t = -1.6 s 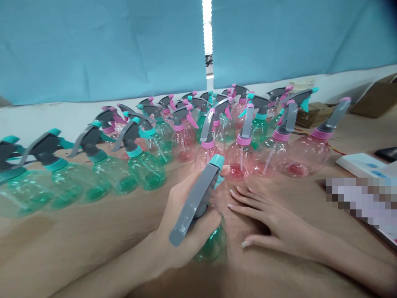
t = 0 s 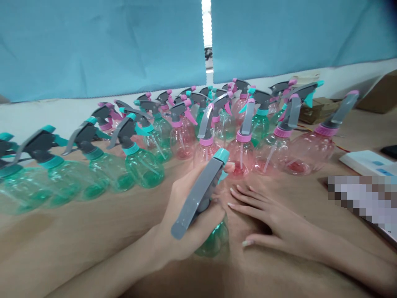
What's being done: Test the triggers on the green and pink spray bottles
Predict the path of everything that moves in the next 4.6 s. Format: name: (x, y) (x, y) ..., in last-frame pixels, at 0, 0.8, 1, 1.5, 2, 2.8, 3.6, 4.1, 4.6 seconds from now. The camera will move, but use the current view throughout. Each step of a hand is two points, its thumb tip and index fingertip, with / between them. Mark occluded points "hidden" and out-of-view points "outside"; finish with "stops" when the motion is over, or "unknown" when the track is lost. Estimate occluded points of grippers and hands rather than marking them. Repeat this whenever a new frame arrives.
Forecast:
left hand: (218, 204)/(233, 179) (214, 200)/(217, 201) (212, 197)/(221, 194) (219, 198)/(229, 172) (216, 194)/(223, 184) (214, 197)/(217, 185) (213, 207)/(218, 191) (214, 204)/(219, 191) (212, 204)/(222, 179)

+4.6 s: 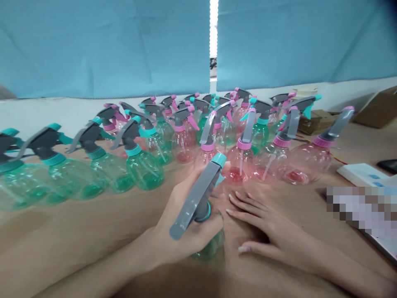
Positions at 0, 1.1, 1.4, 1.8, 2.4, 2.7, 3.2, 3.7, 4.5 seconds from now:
left hand: (212, 209)/(222, 185) (213, 214)/(224, 198) (212, 213)/(216, 195) (211, 205)/(209, 203) (211, 213)/(213, 200) (212, 209)/(212, 200) (215, 209)/(216, 199) (210, 207)/(219, 199) (215, 200)/(222, 187)

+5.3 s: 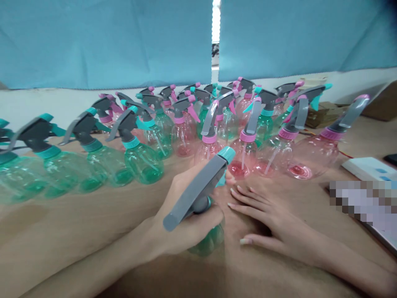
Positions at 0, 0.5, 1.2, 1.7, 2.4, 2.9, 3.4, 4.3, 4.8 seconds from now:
green spray bottle with grey and teal trigger head: (202, 209) (203, 209) (203, 208) (205, 210) (205, 210) (205, 210) (205, 210) (172, 162) (173, 153)
left hand: (214, 209)/(215, 198) (213, 202)/(220, 186) (225, 201)/(220, 160) (224, 205)/(231, 166) (216, 204)/(225, 172) unknown

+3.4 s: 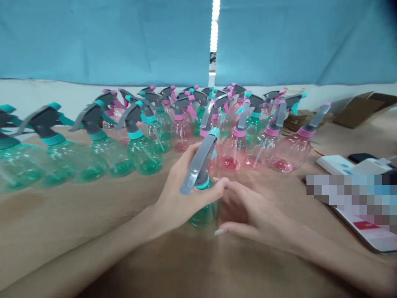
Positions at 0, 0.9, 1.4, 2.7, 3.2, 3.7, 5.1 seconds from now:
green spray bottle with grey and teal trigger head: (202, 185) (172, 153) (173, 146) (171, 141) stops
pink spray bottle with grey and pink trigger head: (205, 135) (205, 135) (205, 135) (204, 144) (206, 150) (208, 185) (182, 182)
left hand: (223, 179)/(215, 149) (143, 208)/(147, 194) (145, 210)/(151, 199) (179, 214)/(190, 206) (180, 187)/(185, 181) (231, 186)/(219, 142) (192, 180)/(212, 153)
right hand: (218, 227)/(214, 187) (170, 170)/(181, 153) (172, 161)/(181, 146) (197, 150)/(210, 136) (197, 151)/(211, 151) (205, 192)/(211, 179) (224, 218)/(214, 187)

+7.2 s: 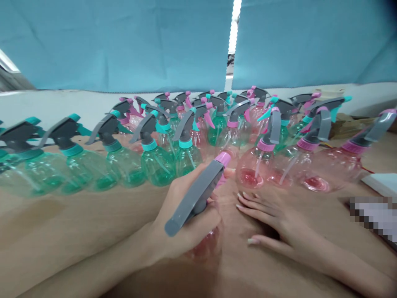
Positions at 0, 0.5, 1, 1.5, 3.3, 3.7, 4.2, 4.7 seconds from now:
left hand: (216, 212)/(236, 182) (214, 211)/(237, 177) (215, 206)/(236, 174) (213, 206)/(236, 176) (214, 205)/(230, 179) (216, 207)/(236, 176) (214, 206)/(240, 174) (211, 206)/(237, 167)

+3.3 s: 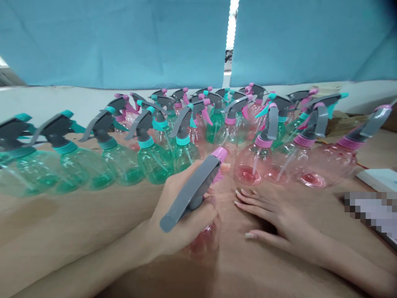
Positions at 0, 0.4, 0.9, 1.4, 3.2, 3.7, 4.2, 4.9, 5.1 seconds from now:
left hand: (211, 201)/(227, 175) (213, 203)/(233, 172) (211, 201)/(237, 170) (208, 202)/(234, 163) unknown

